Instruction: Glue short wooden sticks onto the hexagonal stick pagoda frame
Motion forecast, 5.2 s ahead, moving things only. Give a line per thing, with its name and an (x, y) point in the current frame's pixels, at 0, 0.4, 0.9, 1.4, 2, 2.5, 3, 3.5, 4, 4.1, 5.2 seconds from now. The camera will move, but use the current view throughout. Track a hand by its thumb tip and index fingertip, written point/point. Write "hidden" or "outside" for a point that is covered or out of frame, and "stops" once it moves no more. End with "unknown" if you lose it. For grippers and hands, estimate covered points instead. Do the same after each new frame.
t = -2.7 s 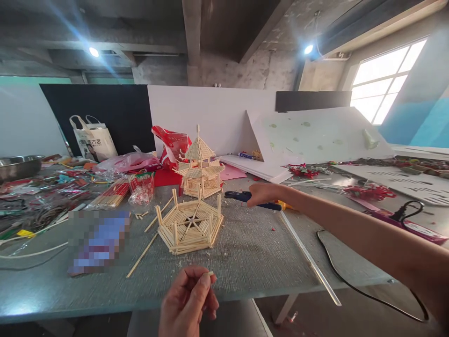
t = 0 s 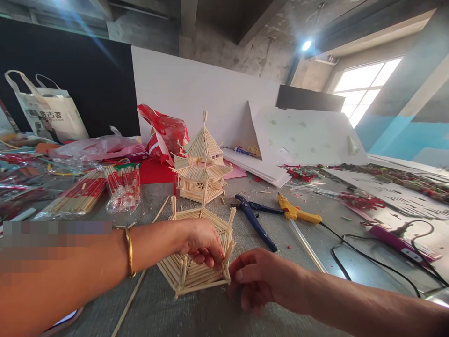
left hand: (222, 263)/(226, 260) (221, 262)/(220, 262) (222, 264)/(217, 265) (223, 267)/(216, 264) (223, 267)/(216, 263) (222, 266)/(217, 265) (225, 273)/(221, 272) (223, 277)/(221, 275) (222, 274)/(220, 273) (222, 275)/(220, 274) (220, 273)/(224, 279)
right hand: (240, 282)/(231, 277) (240, 283)/(231, 276) (238, 288)/(229, 278) (233, 294)/(229, 278) (230, 293)/(227, 277) (231, 292)/(228, 278) (233, 293)/(229, 278) (235, 284)/(227, 286) (232, 277)/(233, 282) (231, 278)/(233, 286) (232, 275)/(231, 280)

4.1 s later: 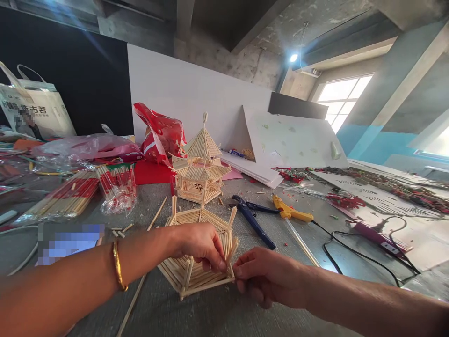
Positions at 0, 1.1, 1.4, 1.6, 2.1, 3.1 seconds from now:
left hand: (227, 273)/(225, 272) (226, 271)/(230, 277) (223, 269)/(231, 276) (224, 270)/(231, 276) (224, 270)/(230, 277) (222, 271)/(232, 281)
right hand: (236, 276)/(237, 283) (236, 273)/(235, 278) (239, 281)/(233, 281) (237, 289)/(230, 291) (237, 286)/(226, 288) (239, 283)/(228, 286)

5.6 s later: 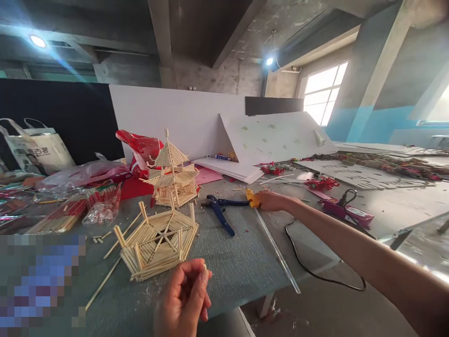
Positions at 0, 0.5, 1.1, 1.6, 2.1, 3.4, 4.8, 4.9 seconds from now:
yellow hot glue gun: (254, 199) (269, 164) (269, 239) (268, 245) (266, 247) (292, 239) (266, 263) (267, 264)
short wooden stick: (206, 267) (202, 257) (201, 244) (204, 244) (203, 245) (189, 236) (196, 236) (197, 236)
left hand: (206, 270)/(203, 266) (205, 260)/(205, 262) (201, 245)/(200, 247) (204, 247)/(202, 249) (204, 247)/(203, 249) (185, 240)/(187, 242) (197, 240)/(198, 238) (196, 241)/(198, 240)
right hand: (254, 203)/(254, 200) (266, 168)/(259, 169) (288, 273)/(268, 252) (290, 289)/(265, 256) (284, 296)/(268, 259) (285, 263)/(265, 239) (259, 299)/(252, 259) (257, 302)/(252, 262)

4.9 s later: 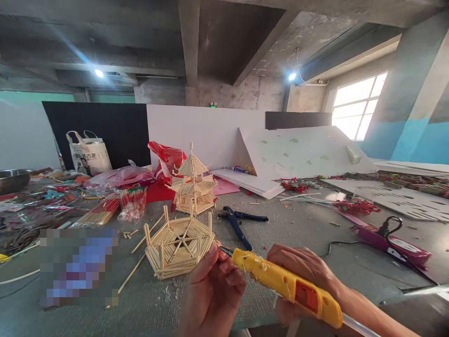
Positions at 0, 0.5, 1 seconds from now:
yellow hot glue gun: (286, 285) (285, 192) (286, 211)
short wooden stick: (217, 243) (225, 266) (217, 279)
left hand: (216, 247)/(217, 248) (225, 266)/(224, 272) (215, 274)/(218, 280)
right hand: (275, 319)/(270, 280) (284, 197)/(289, 197) (269, 193)/(270, 198)

